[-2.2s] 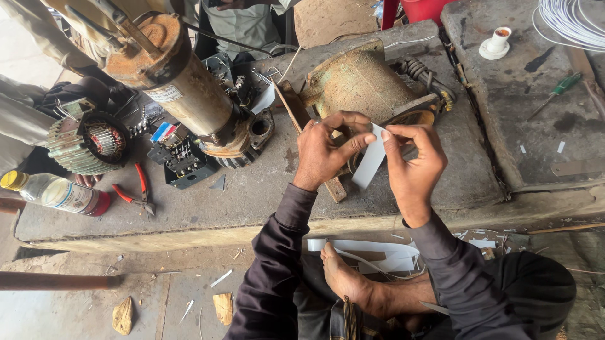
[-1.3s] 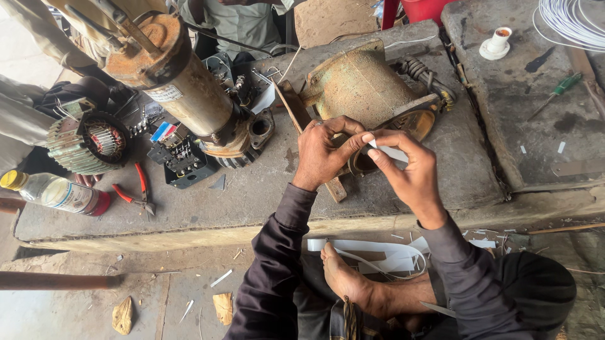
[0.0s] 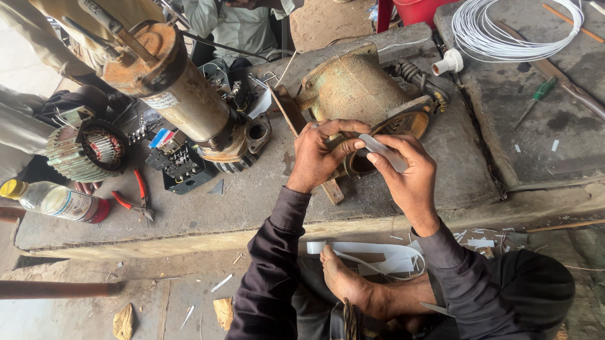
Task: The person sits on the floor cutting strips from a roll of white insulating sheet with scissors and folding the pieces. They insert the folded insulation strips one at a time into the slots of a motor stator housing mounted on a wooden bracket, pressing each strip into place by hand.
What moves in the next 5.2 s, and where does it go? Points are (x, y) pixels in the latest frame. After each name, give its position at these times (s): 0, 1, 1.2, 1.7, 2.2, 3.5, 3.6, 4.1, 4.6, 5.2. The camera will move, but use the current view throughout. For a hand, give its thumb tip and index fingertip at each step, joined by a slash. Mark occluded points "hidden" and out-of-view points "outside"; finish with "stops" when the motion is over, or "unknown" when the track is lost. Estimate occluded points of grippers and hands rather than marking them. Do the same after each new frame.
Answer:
white insulation strip: (382, 151) (427, 151) (418, 157) (389, 166) (391, 167) (394, 162) (394, 163) (391, 156) (391, 157) (393, 151)
left hand: (365, 145)/(364, 129) (359, 135)/(361, 126) (359, 137)/(361, 127) (354, 142)/(354, 133) (355, 143)/(354, 133) (368, 141)/(368, 130) (369, 140)/(369, 130) (369, 137)/(369, 127) (370, 132)/(371, 123) (372, 128)/(374, 119)
right hand: (370, 155)/(378, 138) (421, 156)/(429, 146) (410, 158)/(416, 148) (383, 162)/(386, 155) (381, 161)/(383, 154) (384, 153)/(387, 147) (385, 154)/(387, 147) (385, 156)/(389, 135) (386, 162)/(391, 152) (387, 154)/(392, 143)

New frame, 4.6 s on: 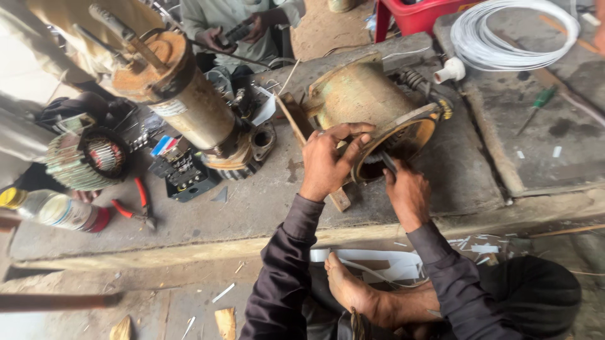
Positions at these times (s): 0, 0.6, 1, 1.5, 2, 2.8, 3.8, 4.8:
white insulation strip: (389, 162) (390, 157) (391, 158) (387, 157) (386, 158) (383, 158) (371, 165) (375, 162)
left hand: (368, 138)/(369, 129) (371, 134)/(372, 125) (370, 133)/(371, 123) (365, 133)/(367, 123) (364, 134)/(364, 126) (361, 135)/(361, 127) (344, 147)/(344, 138) (351, 144)/(350, 135)
right hand: (384, 168)/(389, 158) (385, 159)/(390, 149) (385, 163)/(392, 155) (384, 156)/(386, 143) (387, 164)/(388, 152) (377, 160)/(377, 143) (373, 170)/(370, 153) (374, 165)/(373, 153)

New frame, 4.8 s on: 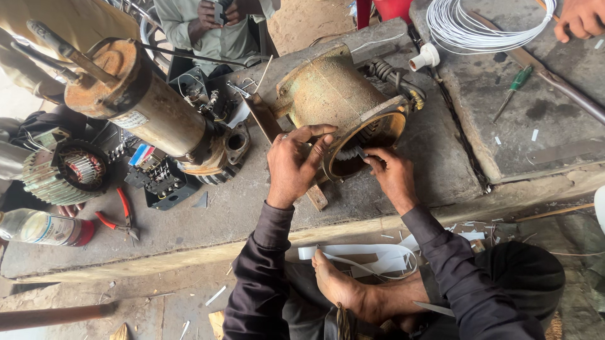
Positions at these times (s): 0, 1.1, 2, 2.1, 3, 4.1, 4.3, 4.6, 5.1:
white insulation strip: hidden hidden hidden hidden hidden hidden hidden (398, 266) (378, 314)
left hand: (333, 139)/(332, 130) (336, 142)/(335, 133) (334, 144)/(335, 136) (334, 144)/(335, 136) (334, 142)/(334, 134) (334, 133)/(335, 126) (320, 161)/(316, 139) (322, 274)/(319, 261) (373, 328)/(362, 299)
right hand: (362, 157)/(361, 145) (364, 152)/(366, 148) (363, 152)/(365, 148) (362, 151)/(366, 148) (362, 148)/(363, 145) (409, 267)/(408, 247) (387, 269)/(387, 249) (403, 264)/(408, 252) (384, 313)/(383, 304)

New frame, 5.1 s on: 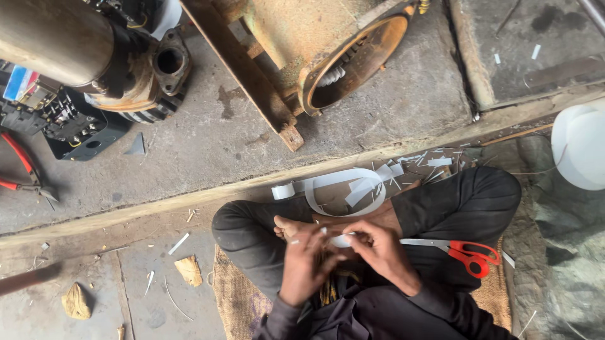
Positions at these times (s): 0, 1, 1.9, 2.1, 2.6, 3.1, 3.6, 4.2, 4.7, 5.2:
rusty motor stator housing on bracket: (326, 40) (326, 40) (326, 40) (326, 40) (326, 40) (326, 40) (326, 40) (326, 40) (299, 7) (303, 12)
white insulation strip: (342, 241) (367, 240) (370, 235) (364, 230) (361, 236) (369, 225) (376, 236) (380, 161) (366, 70) (367, 76)
left hand: (338, 255)/(327, 231) (367, 239)/(374, 226) (361, 245)/(380, 236) (368, 240)/(377, 231) (376, 242)/(373, 218) (363, 237)/(363, 218) (355, 228)/(355, 218) (331, 195)/(329, 182) (265, 98)/(274, 55) (266, 109)/(273, 66)
right hand: (347, 238)/(346, 231) (372, 227)/(378, 211) (384, 228)/(387, 209) (377, 230)/(382, 214) (373, 236)/(375, 222) (367, 235)/(370, 225) (361, 239)/(364, 224) (387, 176)/(387, 167) (354, 64)/(359, 44) (354, 65)/(354, 54)

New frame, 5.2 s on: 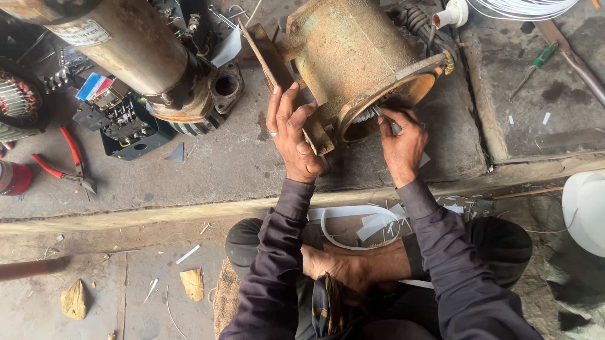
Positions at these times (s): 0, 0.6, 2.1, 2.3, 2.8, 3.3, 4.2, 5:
rusty motor stator housing on bracket: (357, 66) (359, 61) (360, 59) (359, 57) stops
white insulation strip: (390, 124) (388, 123) (382, 108) (384, 113) (382, 103) (389, 115) (379, 106) (382, 109)
left hand: (302, 139)/(312, 104) (305, 136)/(313, 100) (307, 129)/(316, 95) stops
right hand: (379, 113)/(381, 103) (376, 111)/(379, 101) (378, 111)/(384, 97) (378, 118)/(388, 99) (375, 104)/(379, 101) (386, 128)/(401, 126) (372, 115)/(384, 114) (375, 124)/(388, 120)

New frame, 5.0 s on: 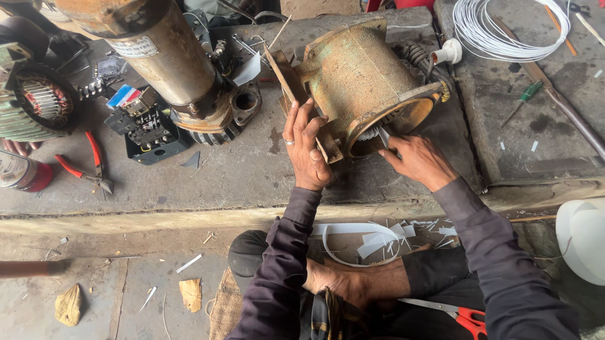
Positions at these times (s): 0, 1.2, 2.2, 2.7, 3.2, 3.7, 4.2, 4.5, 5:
left hand: (316, 147)/(325, 116) (311, 148)/(319, 117) (307, 147)/(316, 116) (309, 146)/(317, 115) (309, 147)/(318, 116) (308, 149)/(316, 119) (222, 216)/(212, 198) (237, 240)/(229, 229) (255, 252)/(238, 238)
right hand: (378, 151)/(390, 148) (376, 133)/(381, 128) (371, 129)/(376, 123) (372, 129)/(378, 120) (379, 132)/(382, 125) (403, 234)/(409, 245) (502, 226)/(517, 226) (467, 235)/(477, 232) (410, 268)/(418, 256)

